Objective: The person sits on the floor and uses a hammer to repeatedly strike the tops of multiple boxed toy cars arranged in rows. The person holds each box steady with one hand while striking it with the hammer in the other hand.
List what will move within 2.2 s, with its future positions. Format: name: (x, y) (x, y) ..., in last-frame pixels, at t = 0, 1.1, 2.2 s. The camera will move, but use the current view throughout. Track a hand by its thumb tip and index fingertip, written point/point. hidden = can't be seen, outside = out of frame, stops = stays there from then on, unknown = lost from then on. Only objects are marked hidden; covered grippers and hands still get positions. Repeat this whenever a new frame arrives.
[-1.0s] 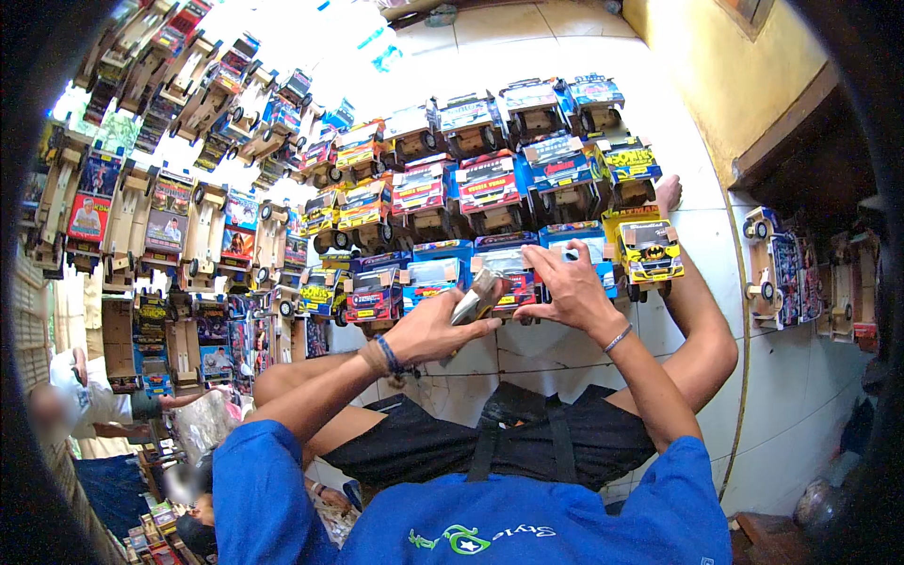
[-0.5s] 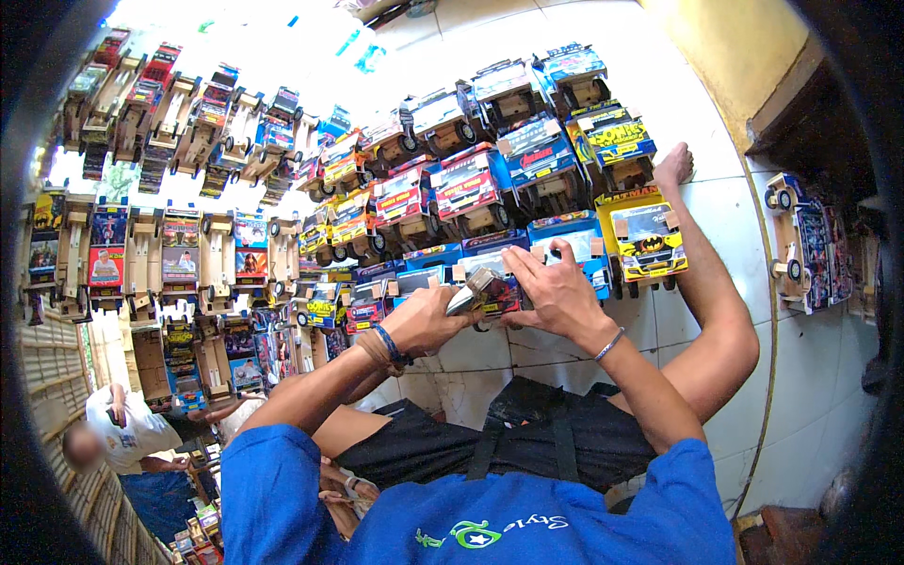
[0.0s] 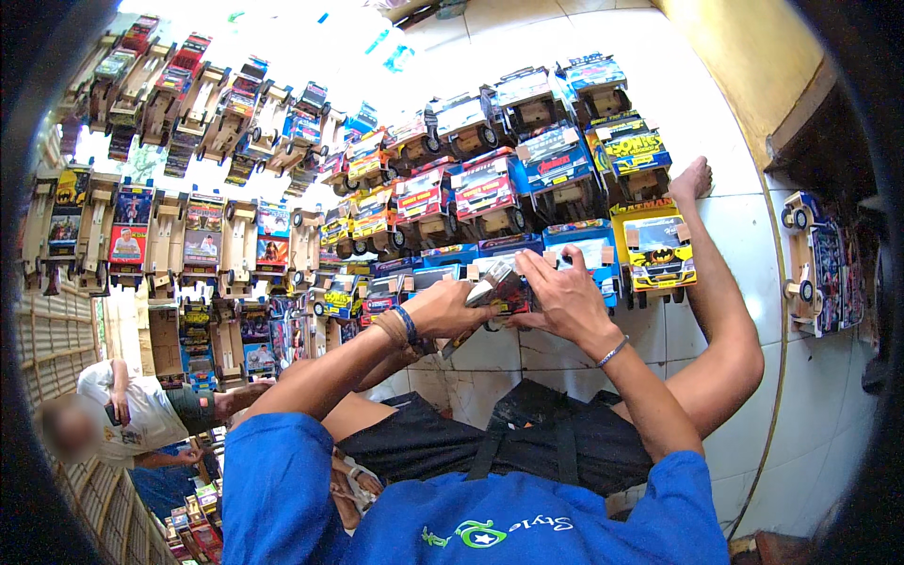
metal staple gun (hammer-like tool): (487, 287) (500, 284) (464, 366)
left hand: (497, 312)/(477, 300) (518, 298)/(492, 304) (474, 378)/(464, 387)
right hand: (516, 322)/(524, 254) (524, 315)/(523, 257) (550, 252)/(531, 240)

